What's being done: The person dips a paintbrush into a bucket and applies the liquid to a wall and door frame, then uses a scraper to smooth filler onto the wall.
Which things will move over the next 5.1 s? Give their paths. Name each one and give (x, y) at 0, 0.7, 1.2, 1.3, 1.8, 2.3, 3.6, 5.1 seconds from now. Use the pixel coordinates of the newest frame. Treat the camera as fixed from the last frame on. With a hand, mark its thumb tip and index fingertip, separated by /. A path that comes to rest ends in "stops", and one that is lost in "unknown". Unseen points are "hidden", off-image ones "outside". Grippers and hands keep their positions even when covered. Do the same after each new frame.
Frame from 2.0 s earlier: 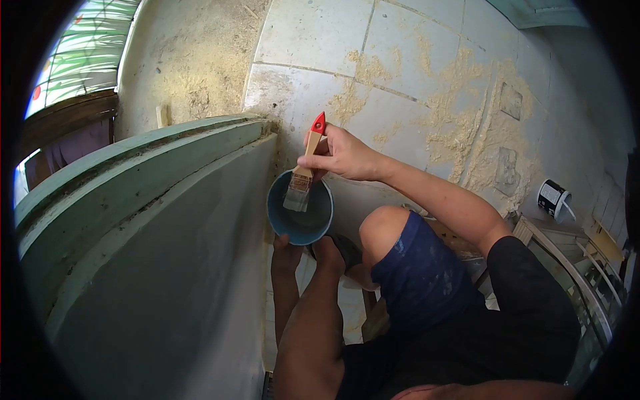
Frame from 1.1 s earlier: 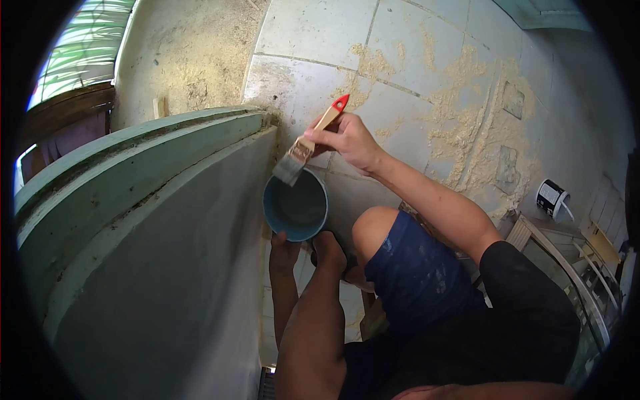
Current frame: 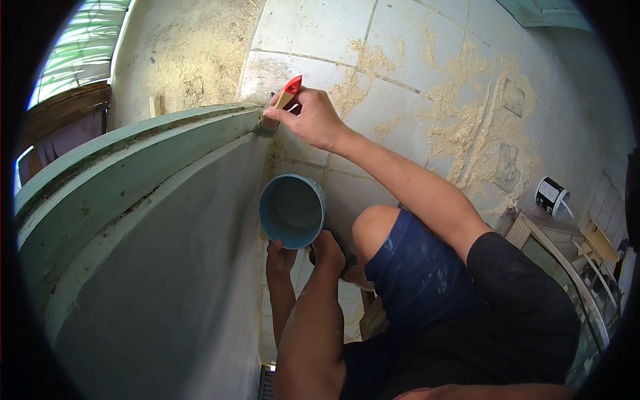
wooden paintbrush with red tip: (279, 106) (275, 119) (271, 117) (270, 118) (277, 136) (275, 150) (300, 155) (293, 129)
right hand: (270, 113)/(275, 107) (265, 126)/(271, 121) (259, 124)/(265, 120) (261, 123)/(264, 121) (267, 140)/(277, 136) (260, 155)/(270, 150) (291, 156)/(290, 148) (286, 131)/(292, 128)

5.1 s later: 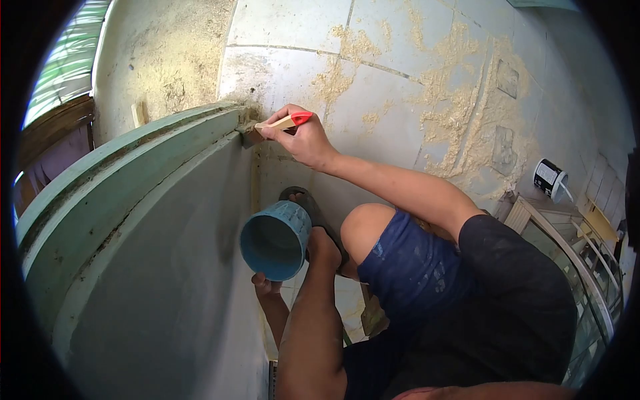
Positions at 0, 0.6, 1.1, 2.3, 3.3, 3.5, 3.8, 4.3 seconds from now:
wooden paintbrush with red tip: (274, 127) (288, 109) (275, 114) (281, 140) (270, 177) (280, 152) (266, 187) (261, 173)
right hand: (266, 130)/(273, 126) (282, 103)/(280, 108) (269, 107)/(271, 115) (275, 142)/(274, 135) (263, 174)/(259, 166) (273, 159)/(269, 152) (259, 180)/(252, 173) (256, 170)/(248, 161)

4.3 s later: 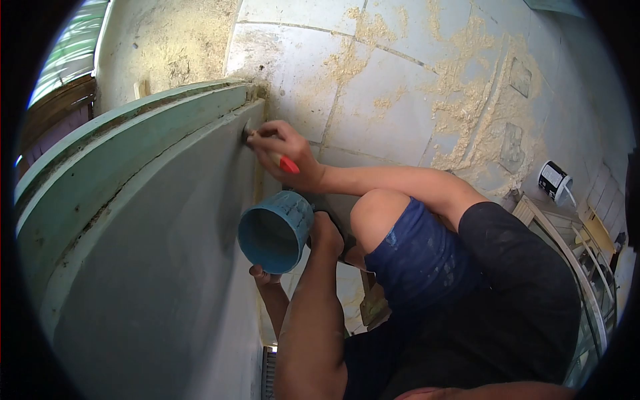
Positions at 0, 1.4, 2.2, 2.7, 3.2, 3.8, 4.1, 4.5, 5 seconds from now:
wooden paintbrush with red tip: (268, 151) (308, 132) (342, 141) (301, 171) (290, 171) (287, 130) (276, 137) (288, 132) (272, 177)
right hand: (262, 148)/(255, 138) (300, 142)/(297, 127) (368, 124)/(360, 129) (325, 169)/(328, 161) (299, 172)/(295, 173) (291, 143)/(290, 126) (279, 151)/(273, 132) (293, 146)/(287, 129) (286, 179)/(269, 168)

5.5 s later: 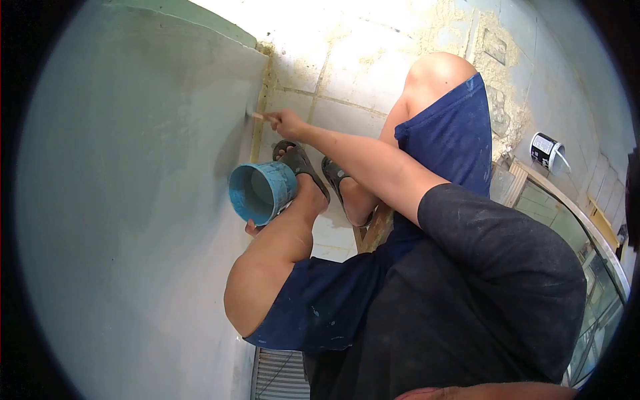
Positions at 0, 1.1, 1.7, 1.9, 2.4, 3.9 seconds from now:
wooden paintbrush with red tip: (263, 117) (279, 92) (271, 130) (269, 103) (273, 94) (276, 90)
right hand: (273, 124)/(260, 115) (285, 106)/(281, 96) (280, 129)/(270, 127) (279, 102)/(270, 99) (280, 104)/(275, 95) (285, 96)/(278, 92)

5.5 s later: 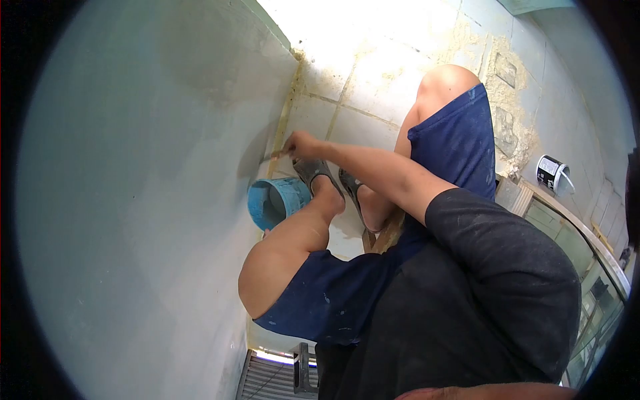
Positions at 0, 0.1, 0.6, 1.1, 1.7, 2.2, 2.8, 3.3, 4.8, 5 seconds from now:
wooden paintbrush with red tip: (279, 154) (284, 131) (282, 153) (304, 93) (329, 64) (339, 78) (336, 121) (332, 116) (311, 336) (314, 337)
small blue plastic bucket: hidden (276, 204) (274, 209) (269, 210) (262, 318) (255, 399) (295, 325) (302, 280) (320, 300) (321, 300)
right hand: (293, 154)/(286, 149) (296, 134)/(290, 129) (294, 157)/(287, 154) (311, 99)/(309, 95) (349, 71)/(344, 67) (351, 78)/(350, 70) (334, 125)/(341, 117) (338, 122)/(352, 111) (323, 337)/(311, 334) (322, 340)/(311, 334)

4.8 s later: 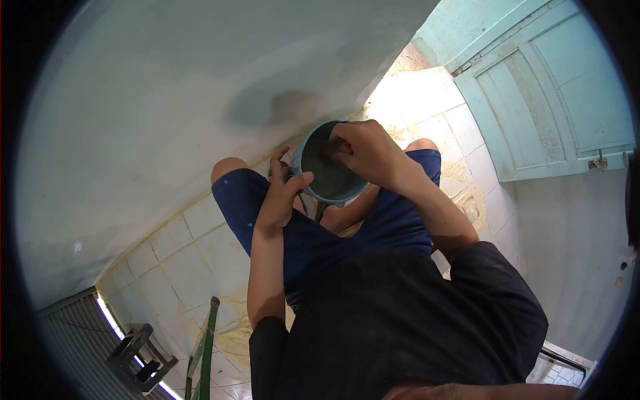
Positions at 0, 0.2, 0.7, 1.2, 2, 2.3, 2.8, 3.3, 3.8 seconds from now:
wooden paintbrush with red tip: (335, 148) (335, 151) (330, 149) (337, 154) (339, 157) (342, 154) (330, 155) (345, 155) (345, 157)
right hand: (340, 155)/(338, 145) (335, 158)/(338, 146) (329, 157)/(331, 148) (334, 157)/(336, 151) (336, 161)/(339, 155) (337, 161)/(340, 155) (328, 158)/(327, 152) (343, 161)/(343, 156) (340, 162)/(343, 157)

